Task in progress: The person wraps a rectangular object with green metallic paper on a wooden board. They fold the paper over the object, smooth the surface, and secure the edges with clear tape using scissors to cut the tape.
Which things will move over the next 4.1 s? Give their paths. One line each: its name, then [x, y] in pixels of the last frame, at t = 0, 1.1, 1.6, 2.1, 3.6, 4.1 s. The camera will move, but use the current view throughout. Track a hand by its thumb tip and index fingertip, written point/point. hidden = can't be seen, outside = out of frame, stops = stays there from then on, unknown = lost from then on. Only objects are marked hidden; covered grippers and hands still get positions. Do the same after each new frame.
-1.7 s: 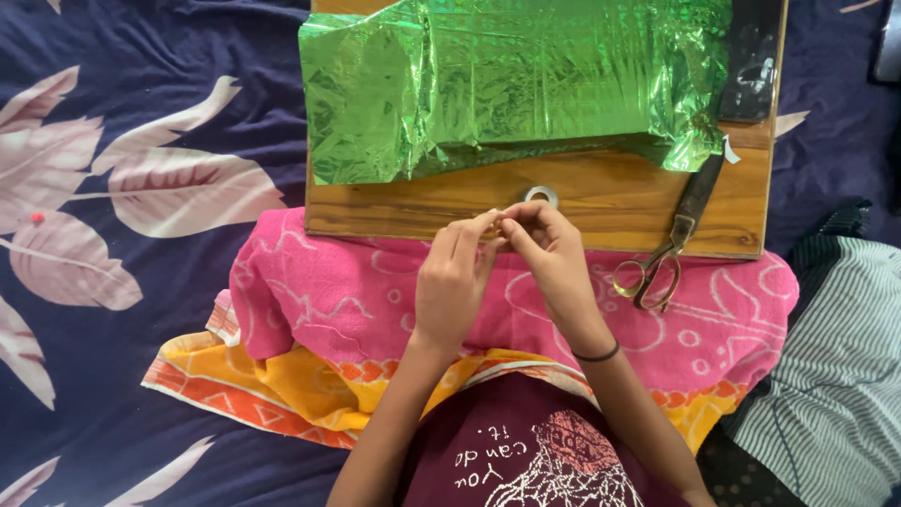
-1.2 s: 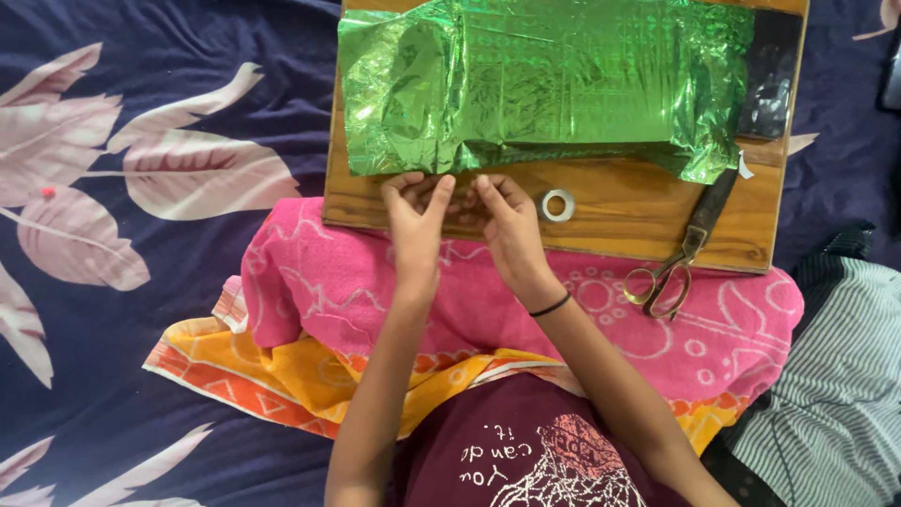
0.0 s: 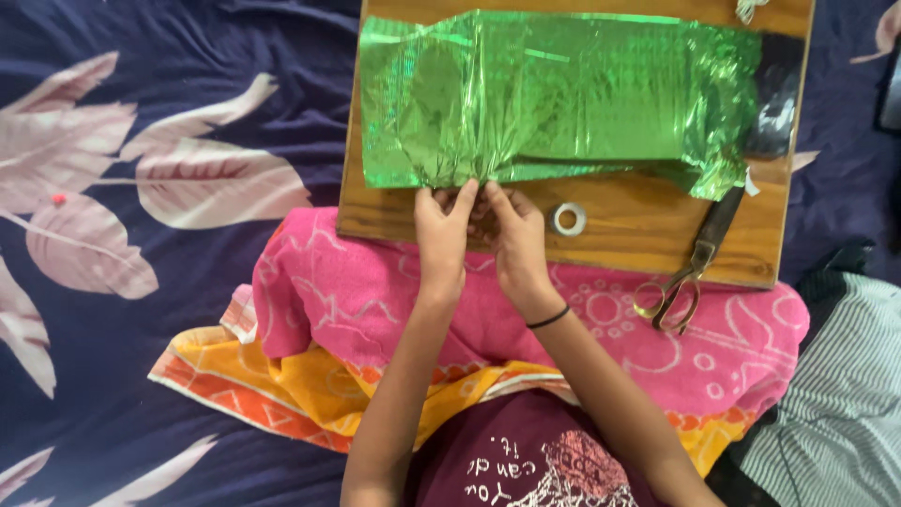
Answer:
box wrapped in green metallic paper: [560, 99] [573, 113] [570, 107] [571, 103] [571, 95] [574, 96]
left hand: [470, 183]/[457, 177] [473, 181]/[441, 167] [467, 175]/[448, 170] [465, 167]/[430, 151] [468, 155]/[441, 142] [468, 152]/[438, 138]
right hand: [497, 185]/[487, 195] [487, 180]/[483, 188] [485, 188]/[481, 188] [480, 175]/[476, 180] [556, 170]/[572, 113] [557, 171]/[574, 116]

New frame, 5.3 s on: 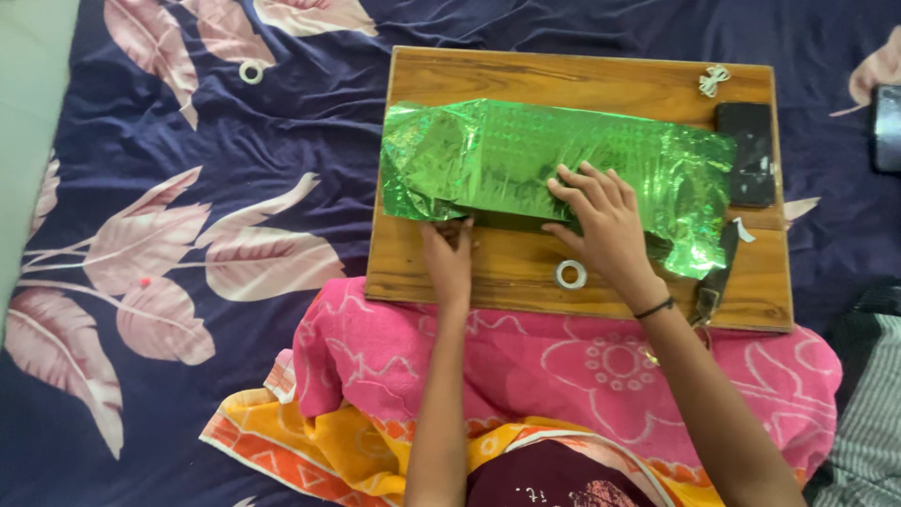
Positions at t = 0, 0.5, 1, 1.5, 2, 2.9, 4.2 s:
left hand: [470, 221]/[447, 210] [479, 241]/[468, 228] [560, 222]/[577, 168] [558, 223]/[570, 180] [563, 295]/[565, 259] [559, 297]/[556, 266] [567, 280]/[574, 255]
right hand: [547, 227]/[555, 183] [591, 232]/[627, 157] [612, 229]/[626, 181] [576, 291]/[586, 274] [578, 300]/[579, 285] [581, 297]/[578, 284] [581, 270]/[569, 282]

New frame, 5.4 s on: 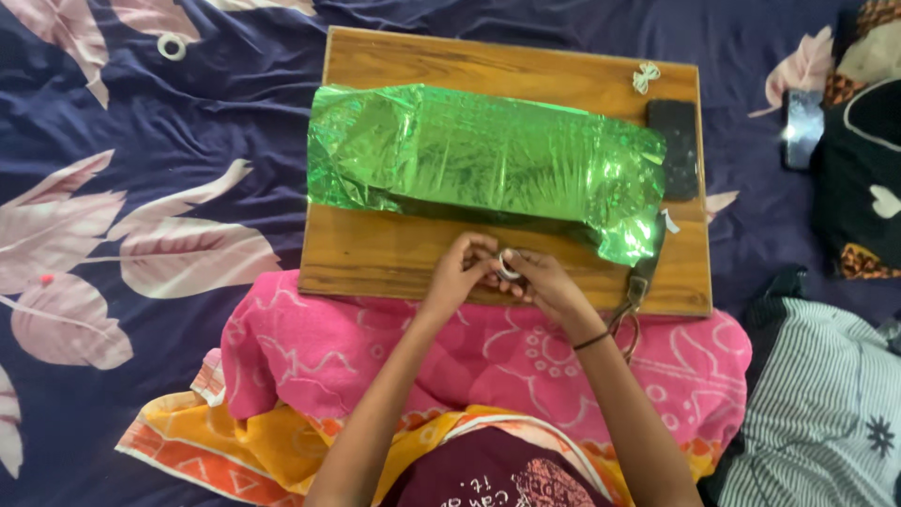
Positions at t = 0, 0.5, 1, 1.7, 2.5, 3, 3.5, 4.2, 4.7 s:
small roll of clear tape: [508, 265] [505, 272] [510, 266] [521, 263] hidden hidden [498, 248] [500, 275] [503, 286]
scissors with brass handles: [636, 289] [636, 289] [636, 289] [636, 289] [636, 289] [646, 291] [665, 300] [596, 307] [567, 293]
left hand: [494, 262]/[494, 256] [491, 258]/[494, 257] [491, 262]/[488, 262] [499, 250]/[493, 241] [505, 256]/[514, 245] [480, 246]/[494, 230] [486, 248]/[497, 234] [507, 263]/[518, 257] [502, 271]/[514, 259]
right hand: [512, 254]/[501, 269] [507, 256]/[500, 273] [514, 251]/[504, 264] [528, 253]/[521, 257] [541, 272]/[542, 260] [626, 323]/[648, 296] [673, 312]/[662, 312] [593, 353]/[634, 311] [581, 322]/[589, 295]

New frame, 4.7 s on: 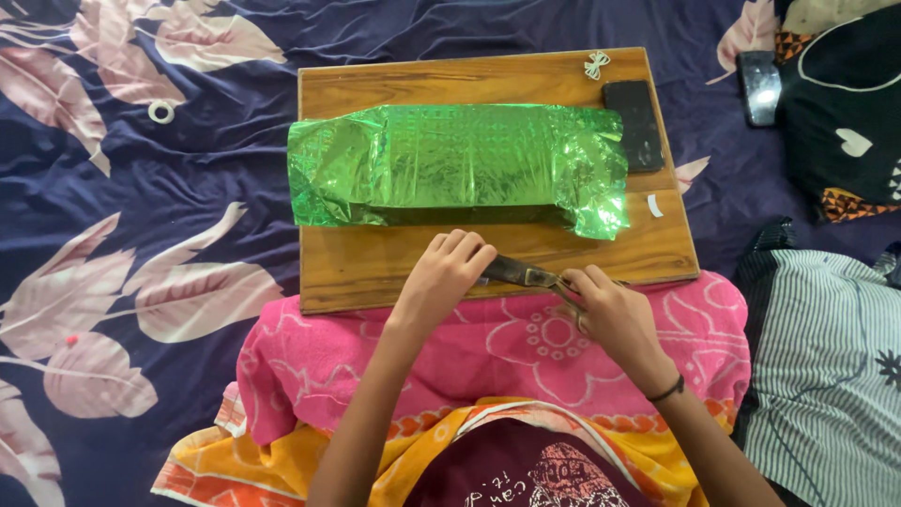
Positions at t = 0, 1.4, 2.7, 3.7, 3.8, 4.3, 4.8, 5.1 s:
scissors with brass handles: [546, 280] [548, 250] [564, 261] stops
left hand: [477, 266]/[487, 253] [464, 229]/[459, 235] [467, 227]/[463, 232] [468, 220]/[467, 227] [466, 220]/[469, 228] [464, 224]/[461, 235] [460, 244]/[460, 254] [461, 247]/[460, 255]
right hand: [564, 307]/[568, 280] [566, 276]/[564, 249] [464, 212]/[463, 177] [466, 215]/[463, 187] [468, 215]/[463, 188] [466, 219]/[463, 190] [467, 223]/[466, 186] [465, 228]/[469, 179]

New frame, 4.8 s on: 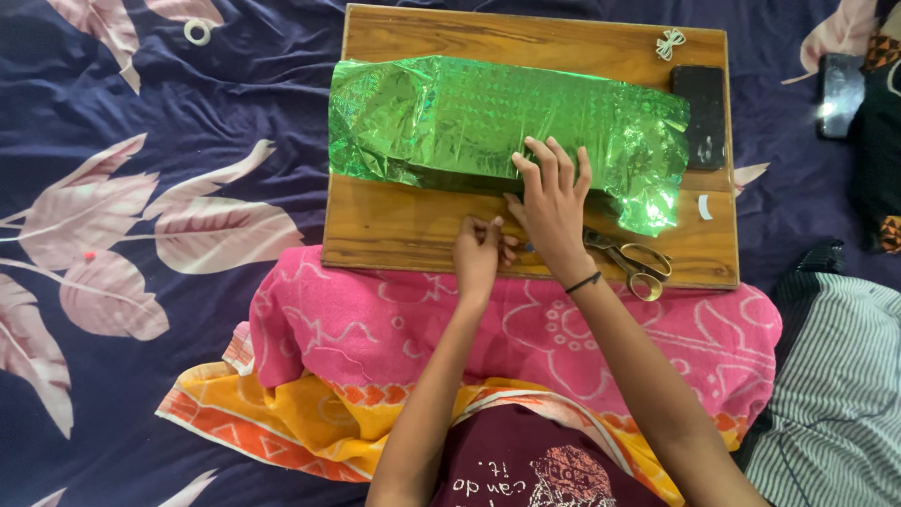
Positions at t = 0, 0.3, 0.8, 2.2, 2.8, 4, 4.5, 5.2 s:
box wrapped in green metallic paper: [510, 132] [507, 137] [508, 129] [494, 115] [504, 113] [516, 127] [520, 126] [516, 114]
small roll of clear tape: [527, 246] [527, 246] [527, 246] [527, 246] hidden [522, 278] [646, 252] [659, 248]
scissors with brass handles: [610, 249] [610, 249] [604, 240] [680, 237] [681, 219] stops
left hand: [498, 218]/[496, 229] [499, 222]/[496, 230] [513, 198]/[531, 150] [491, 178]/[478, 104] [481, 167]/[477, 103] [467, 147]/[476, 78] [469, 146]/[480, 80] [443, 86]/[490, 48]
right hand: [511, 197]/[519, 157] [509, 202]/[523, 150] [621, 258]/[648, 233] [657, 273]/[698, 264] [526, 283]/[502, 253] [528, 298]/[532, 287] [633, 268]/[648, 254] [591, 222]/[596, 213]

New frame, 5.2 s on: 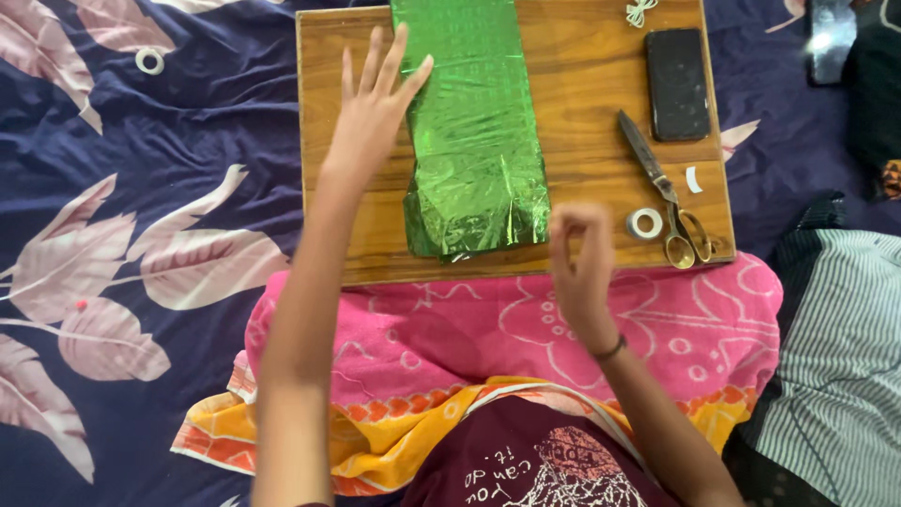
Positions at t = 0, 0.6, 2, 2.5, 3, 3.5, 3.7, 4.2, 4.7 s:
box wrapped in green metallic paper: [470, 113] [456, 130] [449, 130] [450, 125] [443, 119] [455, 108] stops
left hand: [386, 98]/[427, 53] [441, 269]/[394, 223] [421, 266]/[405, 230] [417, 264]/[397, 227] [429, 249]/[385, 210] [426, 265]/[399, 219] [427, 264]/[401, 225] [418, 271]/[390, 234] [414, 272]/[420, 236]
right hand: [551, 220]/[555, 211] [455, 280]/[466, 250] [477, 268]/[456, 263] [492, 261]/[490, 267] [477, 269]/[479, 259] [478, 227]/[461, 220] [470, 222]/[450, 218] [483, 230]/[465, 225] [533, 256]/[521, 227]

